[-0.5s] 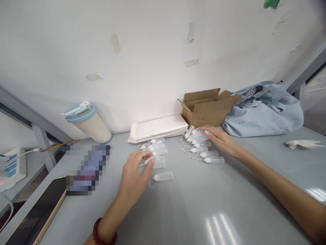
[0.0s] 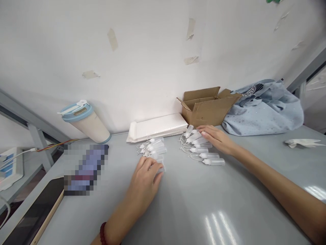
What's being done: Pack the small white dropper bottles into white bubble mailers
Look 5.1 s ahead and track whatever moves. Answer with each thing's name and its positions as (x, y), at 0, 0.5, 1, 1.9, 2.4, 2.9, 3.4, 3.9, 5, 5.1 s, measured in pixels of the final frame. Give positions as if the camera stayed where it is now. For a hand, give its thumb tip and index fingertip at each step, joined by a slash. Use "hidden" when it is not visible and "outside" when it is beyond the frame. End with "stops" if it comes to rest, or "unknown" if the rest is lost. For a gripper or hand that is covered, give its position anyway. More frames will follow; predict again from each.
small white dropper bottle: (194, 137) (193, 140) (191, 149) (184, 169) (185, 171) (183, 175) (184, 177) (185, 168) (157, 166) (159, 167)
left hand: (159, 171)/(164, 169) (160, 170)/(165, 172) (162, 169)/(166, 167) (167, 168)/(169, 178) (168, 168)/(168, 180) (170, 174)/(171, 184) (172, 177)/(171, 190) (167, 169)/(171, 173) (146, 161)/(145, 168) (146, 158)/(147, 156)
right hand: (202, 133)/(196, 135) (205, 132)/(196, 138) (197, 153)/(193, 155) (193, 174)/(185, 170) (193, 175)/(184, 172) (199, 176)/(185, 185) (200, 181)/(184, 188) (198, 173)/(185, 177) (195, 150)/(190, 144) (197, 147)/(191, 144)

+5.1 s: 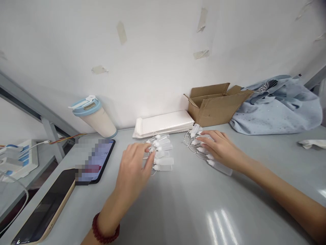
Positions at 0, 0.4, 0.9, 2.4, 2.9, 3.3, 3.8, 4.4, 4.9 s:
small white dropper bottle: hidden (202, 144) (194, 155) (191, 171) (192, 171) (191, 172) (191, 174) stops
left hand: (152, 153)/(153, 152) (165, 169)/(170, 162) (171, 168)/(173, 158) (174, 165)/(176, 173) (175, 166)/(176, 175) (177, 168)/(177, 178) (178, 173)/(179, 174) (177, 172)/(179, 178) (179, 179)/(180, 175)
right hand: (203, 145)/(197, 141) (203, 145)/(198, 144) (200, 155)/(192, 150) (194, 170)/(189, 171) (194, 168)/(189, 172) (193, 168)/(188, 172) (195, 172)/(188, 173) stops

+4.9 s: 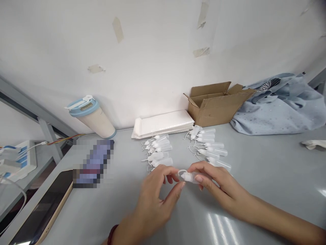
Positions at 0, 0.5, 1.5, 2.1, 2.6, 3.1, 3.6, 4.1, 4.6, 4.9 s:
small white dropper bottle: (191, 178) (178, 161) (163, 165) hidden hidden hidden hidden hidden hidden hidden
small white dropper bottle: hidden hidden (197, 136) (194, 158) (194, 167) (193, 173) (196, 179) (195, 186) (194, 178) (195, 179)
left hand: (178, 182)/(180, 178) (162, 161)/(163, 166) (146, 149)/(142, 141) (167, 167)/(167, 155) (175, 172)/(177, 183) (176, 175)/(181, 184) (179, 181)/(184, 192) (182, 189)/(180, 206) (181, 183)/(185, 188) (179, 180)/(182, 191)
right hand: (195, 176)/(188, 177) (196, 166)/(189, 159) (203, 131)/(191, 134) (198, 160)/(187, 157) (196, 168)/(188, 166) (196, 173)/(187, 172) (196, 179)/(189, 179) (194, 187)/(188, 184) (196, 180)/(189, 177) (195, 181)/(188, 177)

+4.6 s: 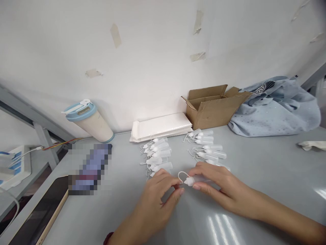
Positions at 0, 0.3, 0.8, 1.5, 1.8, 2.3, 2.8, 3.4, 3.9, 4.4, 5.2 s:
small white dropper bottle: (194, 182) (195, 183) (197, 175) (164, 151) (161, 154) stops
small white dropper bottle: hidden hidden hidden hidden hidden hidden hidden (196, 134) (201, 141) (193, 174) (195, 181)
left hand: (181, 188)/(184, 193) (179, 184)/(182, 196) (176, 182)/(179, 186) (150, 156)/(152, 159) (148, 157)/(150, 161) (146, 159)/(146, 155) (146, 156)/(147, 155) (148, 156)/(148, 156) (153, 161)/(156, 161) (171, 176)/(176, 176) (177, 178)/(178, 187)
right hand: (195, 184)/(188, 181) (195, 185)/(187, 181) (197, 178)/(191, 175) (200, 157)/(194, 151) (204, 146)/(198, 143) (205, 143)/(196, 139) (203, 134)/(193, 134) (200, 133)/(195, 137) (199, 144)/(195, 141) (197, 175)/(187, 172) (201, 181)/(191, 178)

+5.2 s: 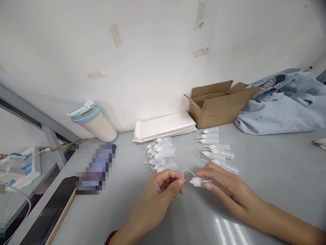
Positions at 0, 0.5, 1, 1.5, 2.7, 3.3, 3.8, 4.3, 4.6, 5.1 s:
small white dropper bottle: (201, 182) (199, 186) (198, 186) (200, 184) (201, 187) (201, 186) (200, 189) (166, 149) (162, 144) (162, 143)
left hand: (182, 179)/(183, 189) (184, 182)/(185, 193) (185, 185)/(186, 195) (185, 180)/(186, 193) (185, 185)/(187, 196) (183, 178)/(188, 189) (187, 187)/(188, 203) (157, 157)/(158, 162) (149, 150)/(148, 146) (149, 152)/(148, 145)
right hand: (207, 183)/(196, 179) (205, 188)/(196, 186) (201, 190)/(193, 188) (203, 187)/(193, 182) (203, 190)/(194, 185) (204, 191)/(194, 183) (204, 195)/(194, 188) (212, 166)/(206, 155) (219, 139)/(212, 134) (216, 143)/(208, 140)

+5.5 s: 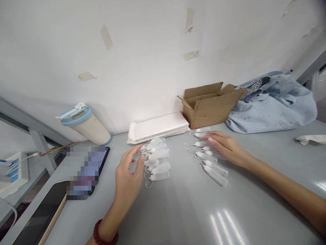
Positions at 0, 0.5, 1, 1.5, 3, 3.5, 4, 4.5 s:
small white dropper bottle: (204, 135) (198, 157) (193, 167) (193, 173) (190, 183) (190, 182) (191, 183) (157, 148)
left hand: (143, 155)/(142, 146) (167, 177)/(173, 165) (176, 180)/(180, 191) (176, 179)/(183, 190) (179, 184)/(180, 197) (177, 180)/(178, 190) (177, 180)/(177, 195) (147, 155)/(148, 158)
right hand: (210, 140)/(203, 143) (208, 157)/(206, 158) (204, 169)/(205, 172) (203, 176)/(203, 178) (201, 184)/(202, 192) (205, 185)/(202, 195) (207, 181)/(201, 196) (212, 161)/(201, 157)

